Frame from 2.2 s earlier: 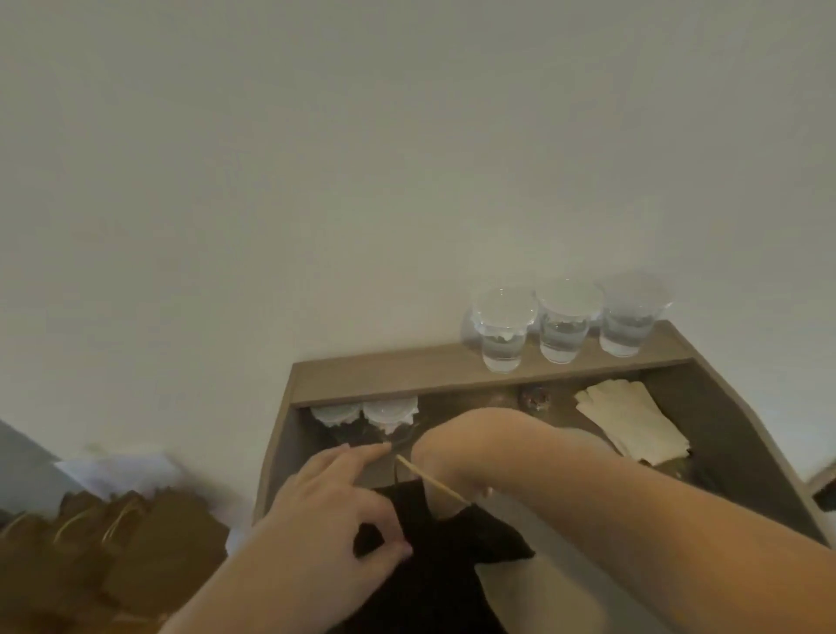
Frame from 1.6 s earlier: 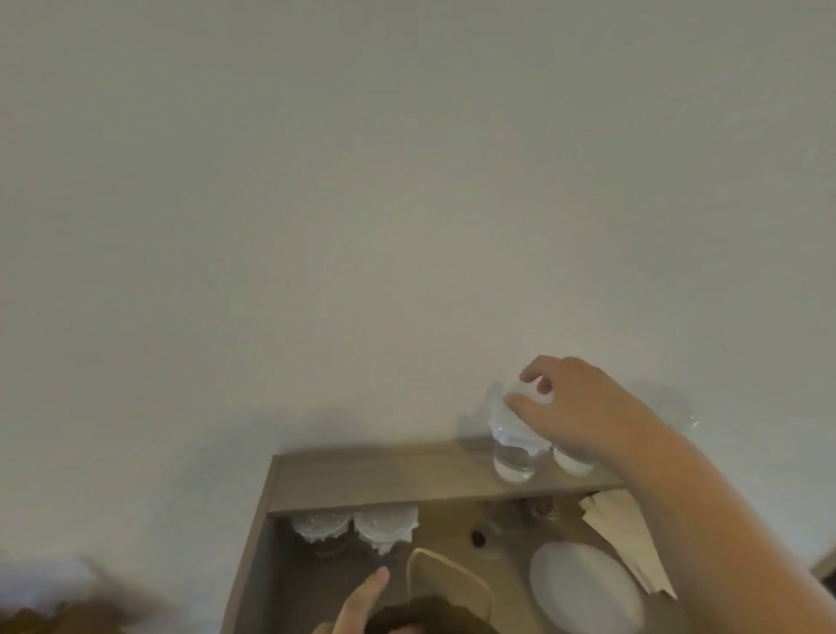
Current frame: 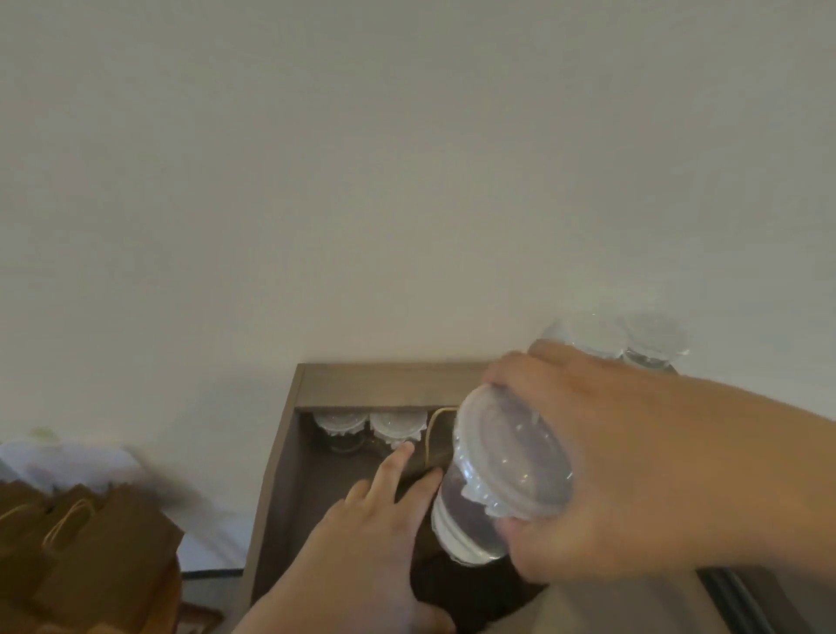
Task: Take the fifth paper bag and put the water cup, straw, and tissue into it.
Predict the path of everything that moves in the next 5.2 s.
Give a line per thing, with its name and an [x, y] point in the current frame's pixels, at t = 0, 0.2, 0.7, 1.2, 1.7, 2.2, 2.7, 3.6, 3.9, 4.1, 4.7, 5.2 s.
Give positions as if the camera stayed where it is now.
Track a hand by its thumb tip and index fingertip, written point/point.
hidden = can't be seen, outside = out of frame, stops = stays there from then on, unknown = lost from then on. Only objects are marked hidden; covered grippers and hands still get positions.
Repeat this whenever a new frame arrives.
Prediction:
brown paper bag with handles: [473, 591] [454, 612] [447, 608] [438, 591] [461, 610] [469, 619] [447, 579] [449, 567] stops
lidded clear plastic water cup: hidden [454, 510] [426, 548] [414, 546] [415, 576] [436, 567] [456, 559] stops
left hand: [459, 617]/[454, 461] [455, 626]/[447, 453] outside/[423, 458] [381, 576]/[399, 464] [377, 579]/[407, 467] [387, 585]/[416, 469] [425, 517]/[454, 458] [537, 529]/[543, 474] [542, 543]/[546, 487] [532, 535]/[540, 484] [446, 525]/[469, 475] [529, 536]/[518, 451]

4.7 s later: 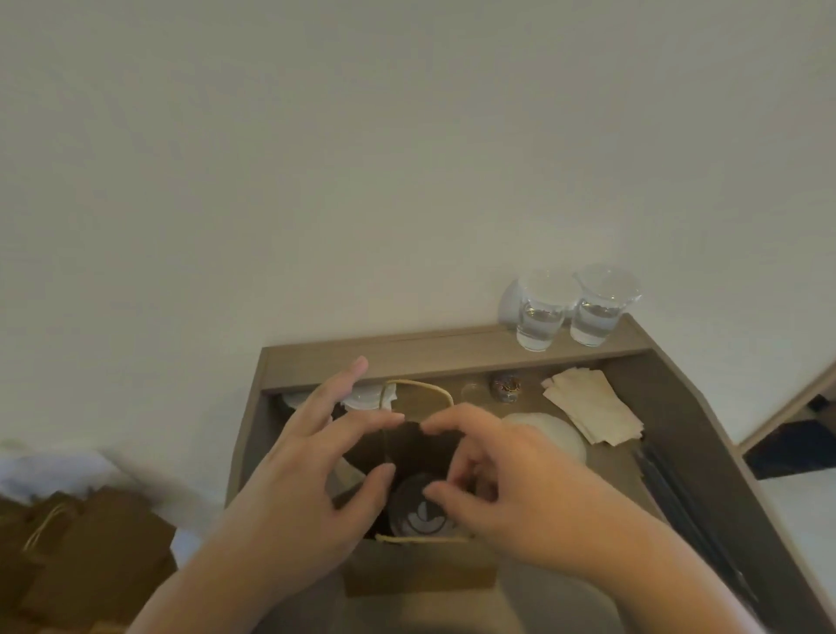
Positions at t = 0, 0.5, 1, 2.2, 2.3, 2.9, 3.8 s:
brown paper bag with handles: [418, 543] [418, 543] [418, 543] [424, 557] [426, 550] [421, 552] [423, 524]
white tissue: [596, 405] [589, 400] [583, 394] [428, 483] [435, 487] hidden hidden
left hand: [393, 475]/[409, 426] [464, 473]/[456, 398] [480, 451]/[464, 408] [347, 525]/[367, 442] [347, 537]/[358, 444] [352, 531]/[349, 431] [367, 517]/[357, 514]
right hand: [426, 487]/[418, 435] [595, 427]/[590, 420] [572, 411]/[583, 401] [422, 446]/[442, 472] [431, 450]/[446, 472] [349, 444]/[363, 460] [475, 490]/[491, 481]

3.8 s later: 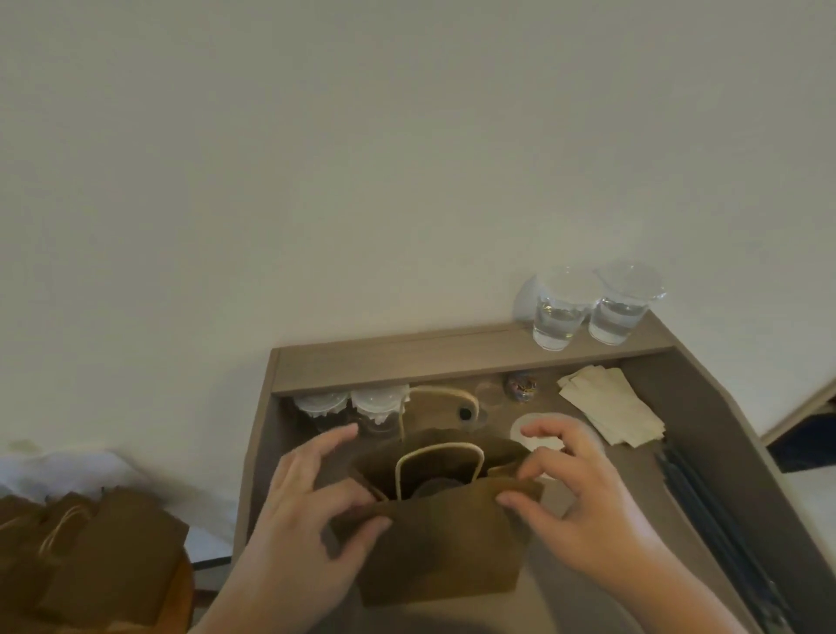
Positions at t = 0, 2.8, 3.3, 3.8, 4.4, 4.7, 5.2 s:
brown paper bag with handles: [441, 533] [475, 504] [471, 506] [458, 551] stops
small blue paper clip: hidden hidden hidden [532, 390] [429, 453] [441, 451] [465, 459]
left hand: [386, 532]/[376, 530] [452, 498]/[450, 493] [438, 512]/[437, 502] [448, 488]/[431, 398] [424, 460]/[444, 447] [420, 453]/[423, 424] [448, 460]/[450, 430]
right hand: [500, 504]/[516, 494] [519, 378]/[526, 384] [555, 441]/[553, 441] [538, 385]/[542, 389] [438, 441]/[431, 446] [435, 430]/[447, 466] [471, 462]/[477, 475]

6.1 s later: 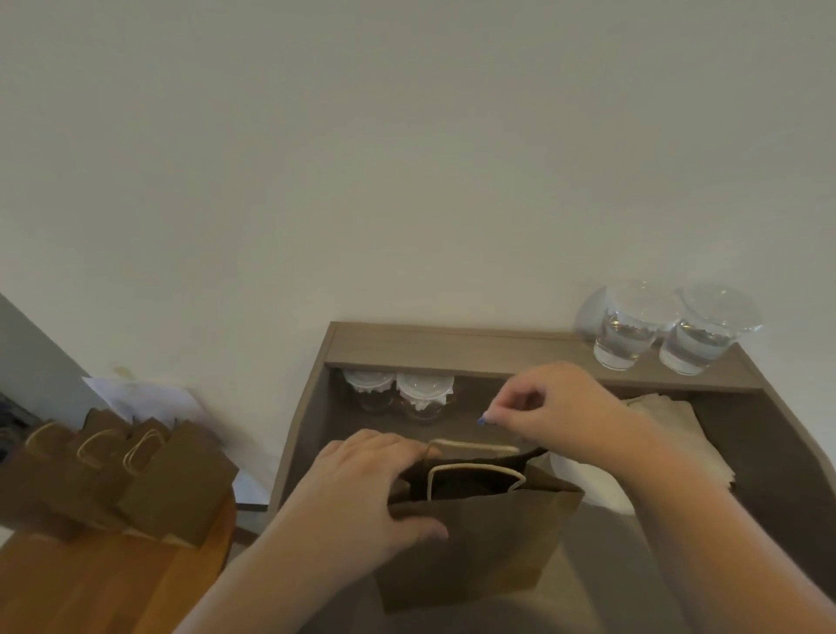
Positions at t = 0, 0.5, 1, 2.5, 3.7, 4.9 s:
brown paper bag with handles: [473, 533] [473, 533] [464, 536] [457, 536] [459, 537] [452, 542]
left hand: [460, 519]/[445, 445] [461, 470]/[447, 475] [456, 467]/[447, 480] [454, 460]/[453, 461] [459, 467]/[456, 461] [462, 467]/[462, 462]
right hand: [481, 416]/[488, 426] [459, 453]/[468, 466] [450, 455]/[462, 468] [450, 464]/[468, 466] [459, 463]/[465, 468] [457, 468]/[468, 471]

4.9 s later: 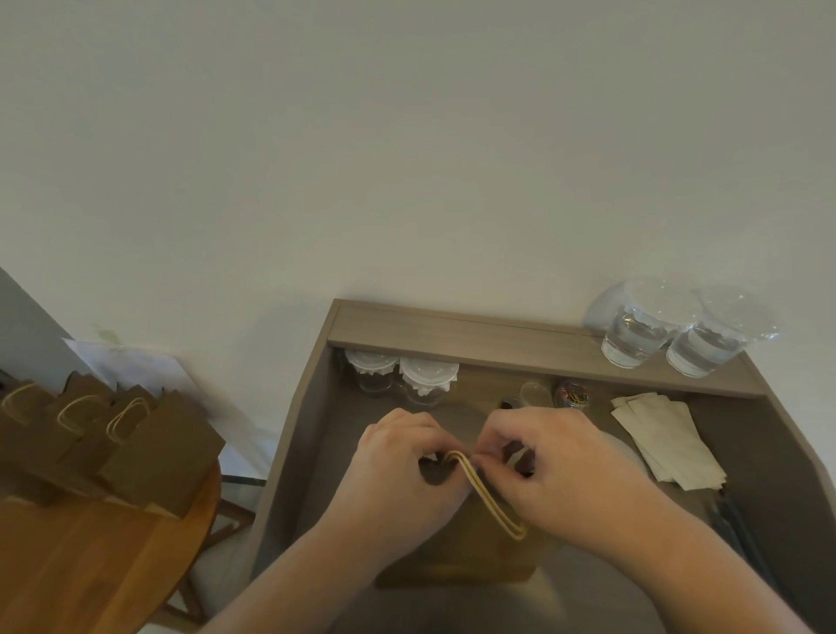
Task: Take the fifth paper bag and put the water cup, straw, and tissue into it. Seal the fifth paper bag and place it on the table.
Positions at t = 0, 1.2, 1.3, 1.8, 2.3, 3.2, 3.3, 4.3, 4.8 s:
brown paper bag with handles: [468, 536] [458, 522] [457, 522] [467, 519] [468, 563] outside outside outside outside
left hand: [482, 460]/[477, 454] [412, 470]/[421, 461] [414, 469]/[424, 464] [424, 473]/[432, 469] [442, 563]/[464, 547] outside outside outside outside
right hand: [474, 461]/[485, 465] [521, 504]/[513, 440] [530, 495]/[512, 453] [553, 492]/[540, 483] [543, 519]/[524, 490] unknown

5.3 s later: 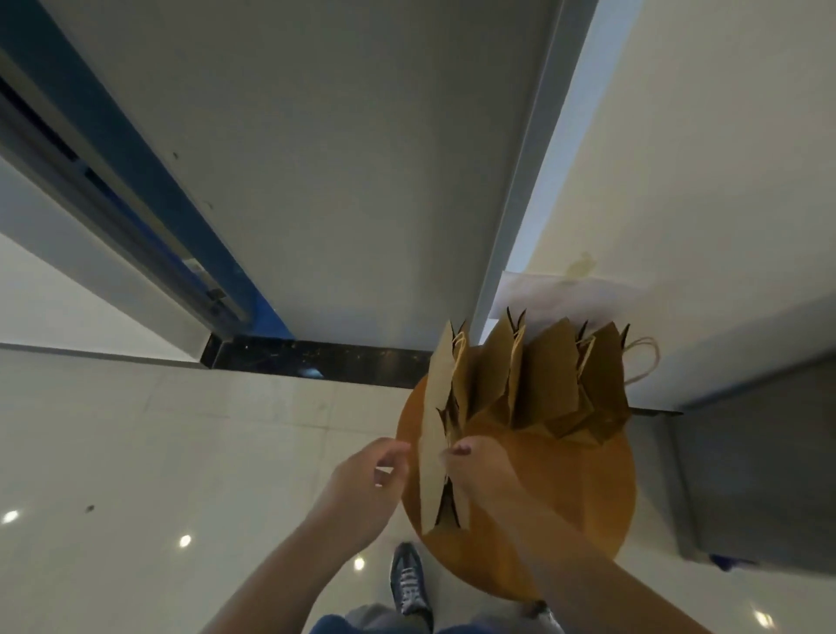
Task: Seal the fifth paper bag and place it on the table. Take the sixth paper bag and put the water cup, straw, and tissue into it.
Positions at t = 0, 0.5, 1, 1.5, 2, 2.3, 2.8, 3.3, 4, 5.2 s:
brown paper bag with handles: [445, 477] [442, 495] [467, 485] [467, 485] hidden hidden hidden hidden hidden hidden
left hand: [412, 455]/[414, 445] [443, 462]/[446, 432] [576, 429]/[575, 382] outside outside outside outside outside outside outside
right hand: [448, 458]/[446, 468] [446, 470]/[440, 477] [610, 469]/[631, 434] outside outside outside outside outside outside outside

